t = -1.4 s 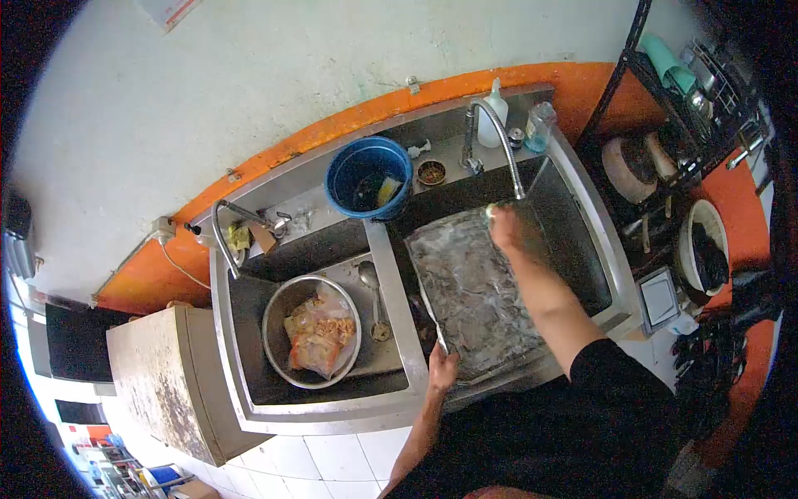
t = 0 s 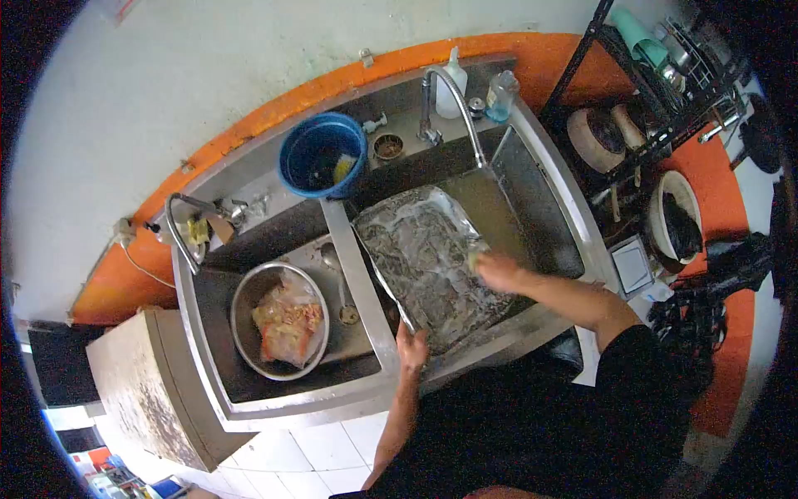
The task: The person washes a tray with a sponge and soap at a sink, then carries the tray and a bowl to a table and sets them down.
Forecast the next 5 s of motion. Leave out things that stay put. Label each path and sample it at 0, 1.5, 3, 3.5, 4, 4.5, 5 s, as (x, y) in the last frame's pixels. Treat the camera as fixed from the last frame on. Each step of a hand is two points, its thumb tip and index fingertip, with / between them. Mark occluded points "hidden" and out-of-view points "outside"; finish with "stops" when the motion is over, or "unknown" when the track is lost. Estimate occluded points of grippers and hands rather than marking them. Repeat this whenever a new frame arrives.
large dented metal tray: (430, 268) (433, 273) (431, 258) (434, 258) (442, 261) stops
yellow sponge: (476, 259) (496, 317) (438, 335) (429, 341) (404, 290) (385, 206) (382, 225)
right hand: (484, 273)/(478, 271) (487, 315)/(483, 312) (439, 338)/(437, 331) (432, 345)/(428, 338) (411, 301)/(411, 298) (392, 216)/(390, 211) (392, 238)/(385, 230)

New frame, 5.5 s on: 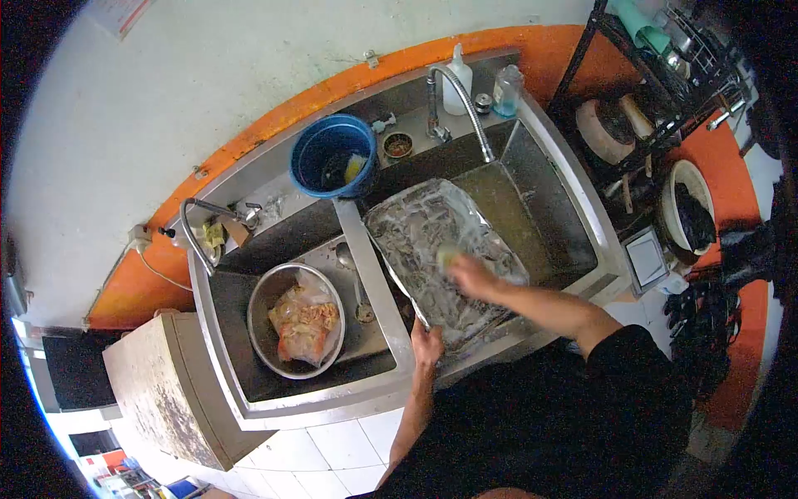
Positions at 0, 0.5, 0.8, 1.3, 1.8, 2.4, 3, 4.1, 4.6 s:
large dented metal tray: (443, 262) (452, 259) (453, 252) (449, 256) (445, 263) (445, 266) (450, 259) (461, 264) (457, 261)
yellow sponge: (448, 257) (404, 233) (442, 291) (431, 285) (505, 298) (497, 300) (449, 340) (465, 185) (410, 200)
right hand: (453, 276)/(445, 263) (414, 252)/(408, 234) (462, 302)/(441, 294) (447, 305)/(432, 289) (512, 308)/(508, 305) (504, 309)/(503, 307) (455, 341)/(451, 336) (472, 197)/(467, 188) (431, 214)/(417, 208)

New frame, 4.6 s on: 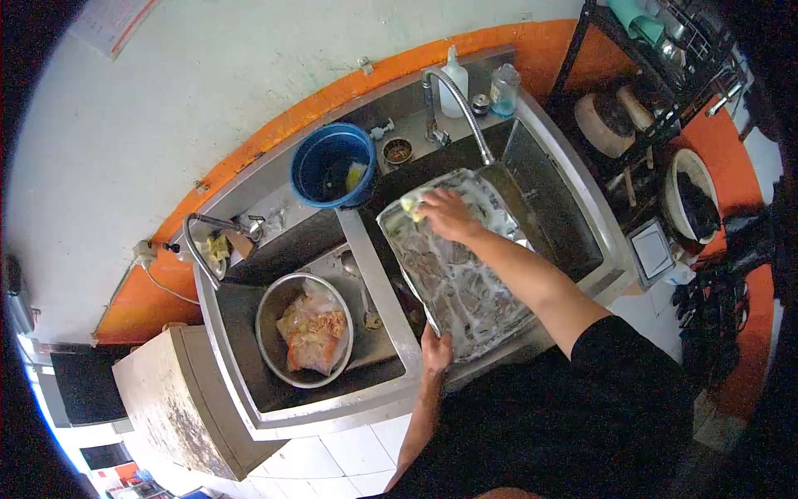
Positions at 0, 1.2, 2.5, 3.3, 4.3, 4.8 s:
large dented metal tray: (461, 264) (449, 271) (466, 273) (485, 256) (514, 191) (538, 170)
yellow sponge: (413, 206) (473, 270) (350, 168) (337, 176) stops
left hand: (447, 333)/(440, 311) (444, 333)/(434, 311) (445, 328)/(439, 308) (453, 319)/(451, 295) (529, 237)/(504, 207) (482, 258)/(468, 231)
right hand: (434, 219)/(419, 214) (482, 279)/(476, 267) (369, 164)/(370, 152) (520, 221)/(529, 206) (556, 232)/(556, 222) (578, 220)/(579, 214)

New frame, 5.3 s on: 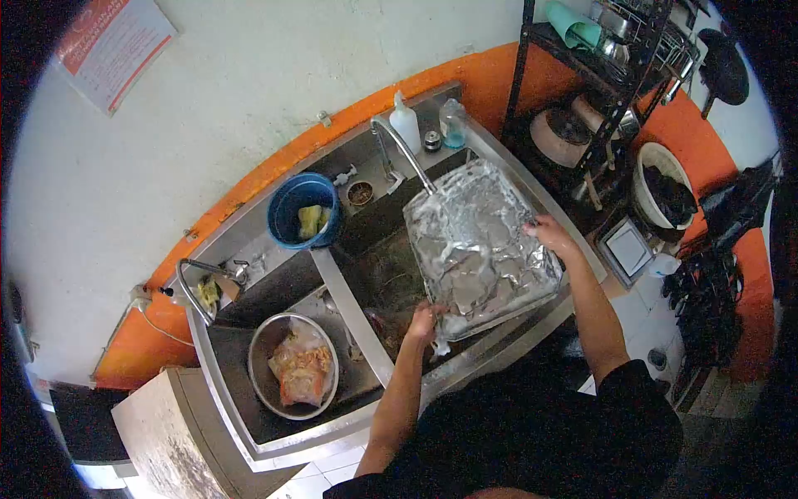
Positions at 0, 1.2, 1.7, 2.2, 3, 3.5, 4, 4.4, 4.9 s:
large dented metal tray: (480, 249) (453, 276) (436, 282) (416, 266) (492, 267) (508, 249) (506, 216) (498, 199) (446, 231)
left hand: (437, 305)/(442, 302) (424, 321)/(428, 322) (420, 332)/(423, 326) (419, 329)/(414, 319) (457, 305)/(449, 298) (462, 284)/(465, 282) (488, 288)/(488, 285) (459, 283)/(462, 282) (411, 318)/(404, 299)
right hand: (524, 226)/(533, 219) (461, 248)/(462, 250) (477, 241)/(483, 229) (480, 260)/(478, 258) (538, 239)/(535, 227) (555, 200)/(542, 190) (576, 247)/(580, 229) (561, 258)/(568, 248) (488, 261)/(498, 252)

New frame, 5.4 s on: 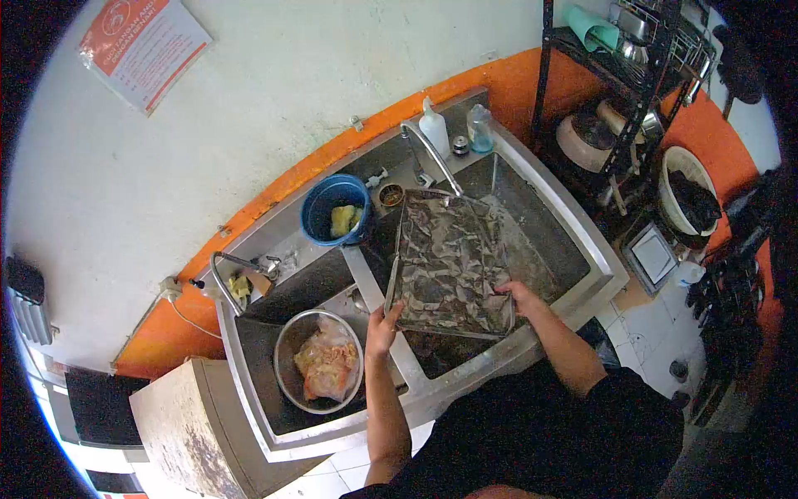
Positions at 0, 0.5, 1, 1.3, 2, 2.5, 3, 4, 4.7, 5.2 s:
large dented metal tray: (451, 264) (504, 265) (519, 236) (525, 227) (549, 219) (532, 200) (515, 210) (494, 229) (494, 302) (476, 289)
left hand: (401, 302)/(403, 303) (450, 303)/(440, 296) (478, 261)/(450, 249) (464, 257)/(450, 246) (473, 254)/(468, 241) (522, 260)/(496, 241) (490, 218)/(467, 203) (511, 255)/(503, 240) (456, 307)/(437, 276) (474, 337)/(459, 316)
right hand: (496, 289)/(488, 285) (553, 282)/(548, 255) (553, 276)/(566, 260) (562, 276)/(575, 261) (589, 266)/(599, 254) (558, 265)/(568, 251) (547, 261)/(557, 250) (538, 254)/(545, 245) (532, 321)/(524, 320) (514, 317)/(513, 307)

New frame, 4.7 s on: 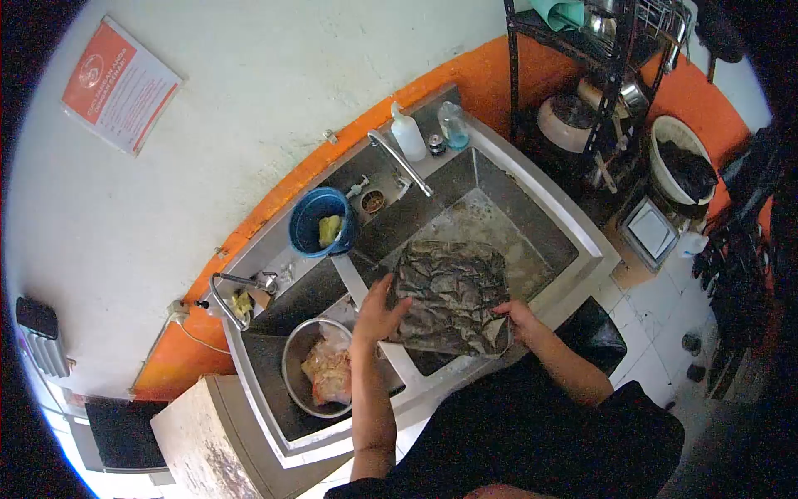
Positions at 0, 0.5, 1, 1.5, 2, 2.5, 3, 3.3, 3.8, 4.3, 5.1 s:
large dented metal tray: (451, 297) (438, 285) (443, 294) (437, 288) (439, 285) (431, 289) (433, 285) (444, 285) (495, 232) (485, 247) (481, 258)
left hand: (411, 305)/(392, 277) (438, 331)/(424, 312) (414, 335)/(412, 323) (407, 335)/(404, 320) (417, 332)/(410, 318) (409, 340)/(401, 324) (412, 338)/(403, 322) (399, 337)/(397, 325) (459, 260)/(438, 241) (463, 233)/(438, 221) (408, 213)/(408, 219)
right hand: (495, 312)/(488, 312) (477, 309)/(479, 300) (440, 261)/(448, 245) (471, 236)/(483, 225) (441, 252)/(447, 233) (448, 248)/(449, 231) (439, 273)/(433, 249) (488, 228)/(496, 219) (537, 215)/(538, 169) (541, 242)/(546, 185) (546, 255)/(553, 201)

